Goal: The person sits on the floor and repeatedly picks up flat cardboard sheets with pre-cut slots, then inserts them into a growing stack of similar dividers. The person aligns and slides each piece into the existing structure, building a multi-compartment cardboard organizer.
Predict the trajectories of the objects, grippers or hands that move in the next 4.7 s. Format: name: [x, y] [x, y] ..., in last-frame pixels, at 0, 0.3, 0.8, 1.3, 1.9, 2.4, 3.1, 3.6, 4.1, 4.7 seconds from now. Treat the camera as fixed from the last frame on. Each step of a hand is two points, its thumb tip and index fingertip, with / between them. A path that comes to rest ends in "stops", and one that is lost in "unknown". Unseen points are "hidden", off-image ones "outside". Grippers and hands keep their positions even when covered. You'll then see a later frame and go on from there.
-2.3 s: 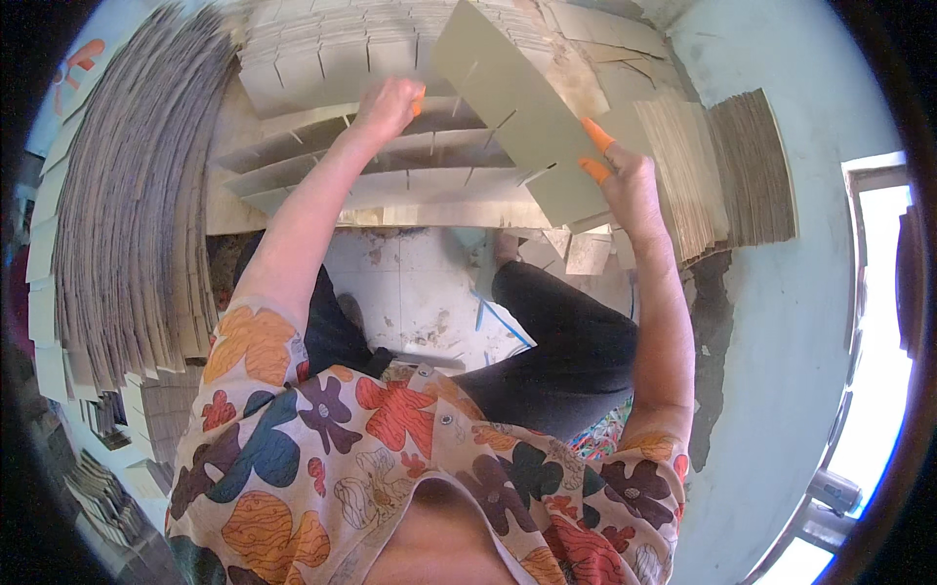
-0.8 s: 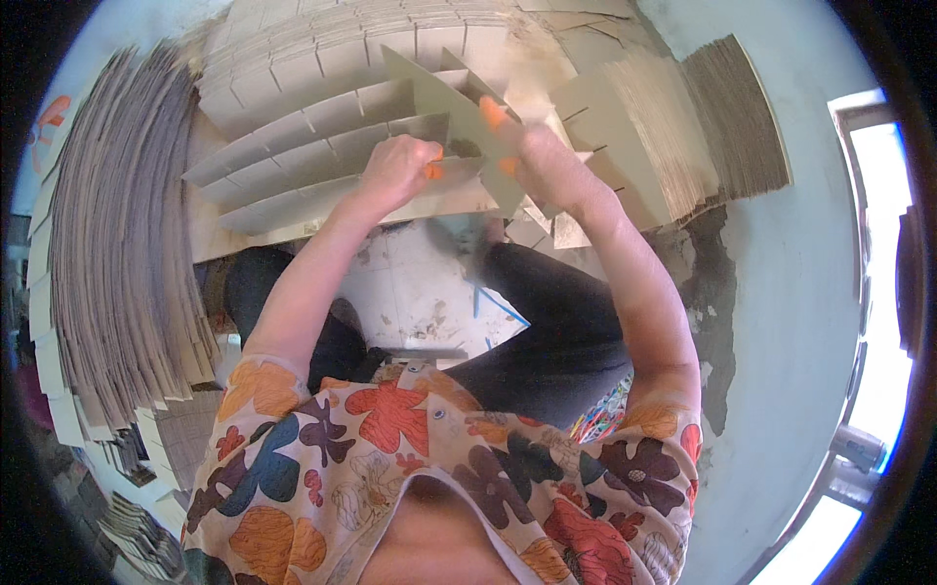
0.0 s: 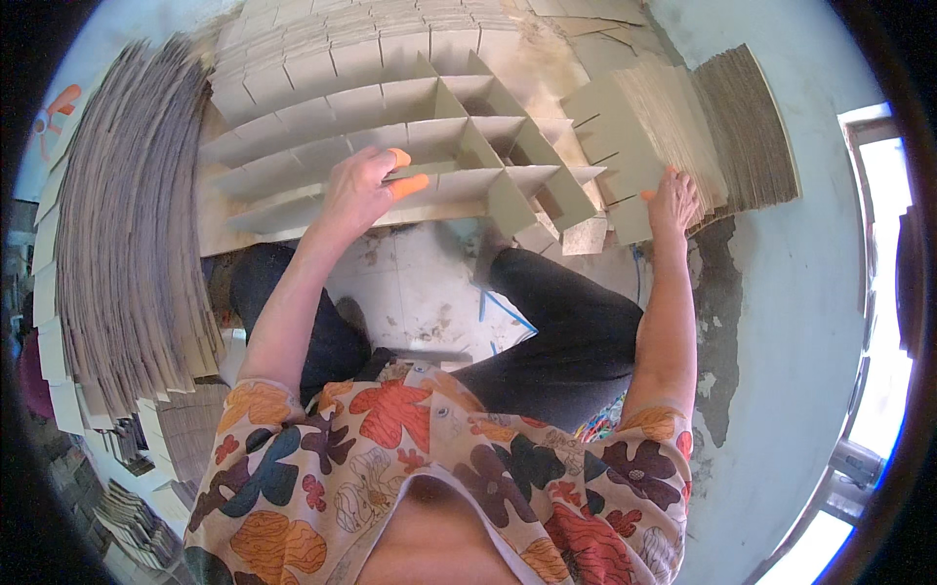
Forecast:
cardboard divider grid: [403, 154] [402, 154] [389, 155] [379, 150] [379, 146] [382, 149] [392, 151] [392, 154] [396, 156] [372, 154]
slotted cardboard sheet: [615, 154] [620, 149] [554, 85] [436, 115] [413, 125] [409, 128] [410, 140] [419, 148] stops
slotted cardboard sheet: hidden hidden hidden [607, 156] [607, 156] [607, 156] [607, 156] [613, 151] [660, 138] [394, 116]
left hand: [422, 181]/[404, 163] [404, 181]/[389, 164] [403, 191]/[391, 175] [408, 191]/[399, 184] [408, 182]/[400, 172] [406, 182]/[399, 173] [409, 188]/[403, 178] [392, 199]/[377, 176] [382, 193]/[367, 175] [368, 196]/[357, 182]
right hand: [651, 193]/[671, 172] [655, 182]/[672, 177] [615, 126]/[628, 93] [495, 140]/[493, 96] [459, 147]/[456, 133] [454, 159]/[447, 137] [452, 187]/[447, 174] [646, 191]/[674, 164] [674, 171]/[692, 171] [464, 132]/[475, 62]

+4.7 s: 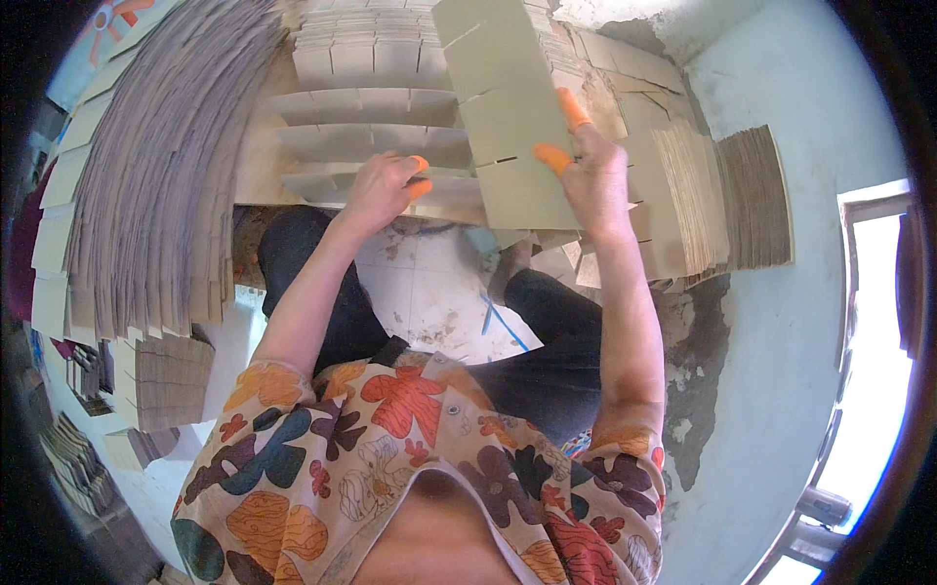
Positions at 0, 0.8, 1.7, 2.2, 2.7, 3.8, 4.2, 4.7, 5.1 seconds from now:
cardboard divider grid: [439, 149] [422, 146] [446, 150] [442, 149] [459, 154] [431, 153] [381, 142] [429, 154] [436, 151]
slotted cardboard sheet: [505, 117] [459, 117] [424, 137] [437, 148] stops
slotted cardboard sheet: [647, 205] [647, 205] [647, 205] [647, 205] [637, 198] [527, 89] [383, 112] [372, 115] [372, 116]
left hand: [425, 186]/[418, 171] [427, 182]/[422, 173] [428, 179]/[426, 170] [428, 182]/[425, 171] [419, 183]/[427, 177] [367, 177]/[361, 150] [364, 178]/[361, 167] [369, 174]/[363, 167] [376, 173]/[371, 166]
right hand: [540, 148]/[564, 95] [482, 144]/[489, 99] [450, 180]/[451, 165] [608, 165]/[619, 145] [661, 240]/[680, 223] [573, 136]/[605, 90] [443, 132]/[449, 78] [419, 140]/[415, 92] [419, 141]/[416, 116]

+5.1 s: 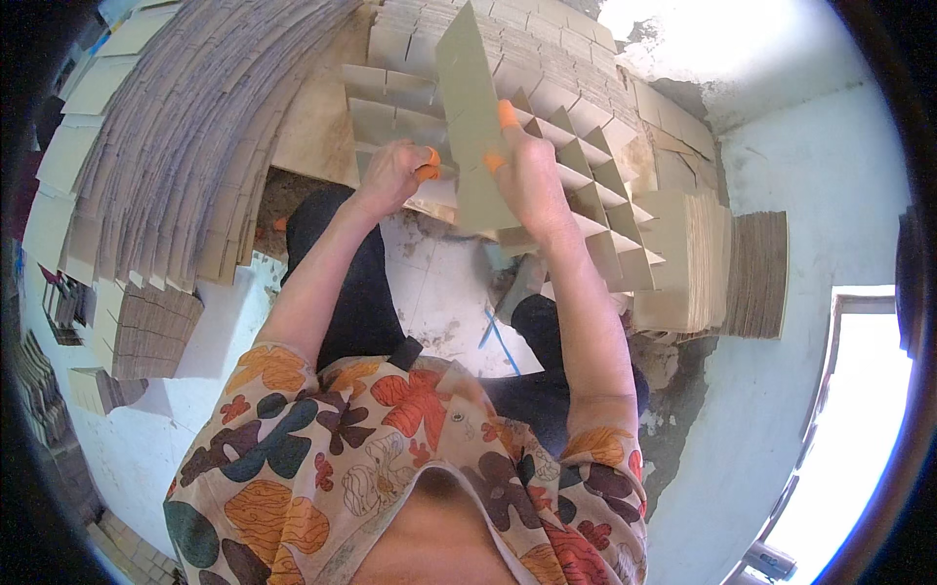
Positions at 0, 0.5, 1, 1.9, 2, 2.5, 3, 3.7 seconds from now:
cardboard divider grid: [498, 168] [505, 164] [507, 163] [525, 176] [522, 177] [517, 178] [524, 180] [489, 172]
slotted cardboard sheet: [471, 124] [461, 132] [451, 130] [463, 148] [463, 148] [463, 148] [463, 148] hidden
slotted cardboard sheet: [662, 260] [662, 260] [662, 260] [662, 260] [662, 260] [675, 257] [792, 255] [469, 97]
left hand: [434, 173]/[431, 165] [434, 173]/[431, 164] [432, 171]/[432, 161] [419, 171]/[423, 162] [413, 170]/[418, 161] [408, 162]/[413, 152] [417, 169]/[415, 146] [386, 162]/[385, 152]
right hand: [495, 158]/[498, 133] [478, 164]/[477, 150] [468, 185]/[471, 161] [663, 242]/[678, 235] [672, 273]/[693, 270] [678, 281]/[686, 293] [750, 273]/[755, 276] [504, 124]/[516, 96]

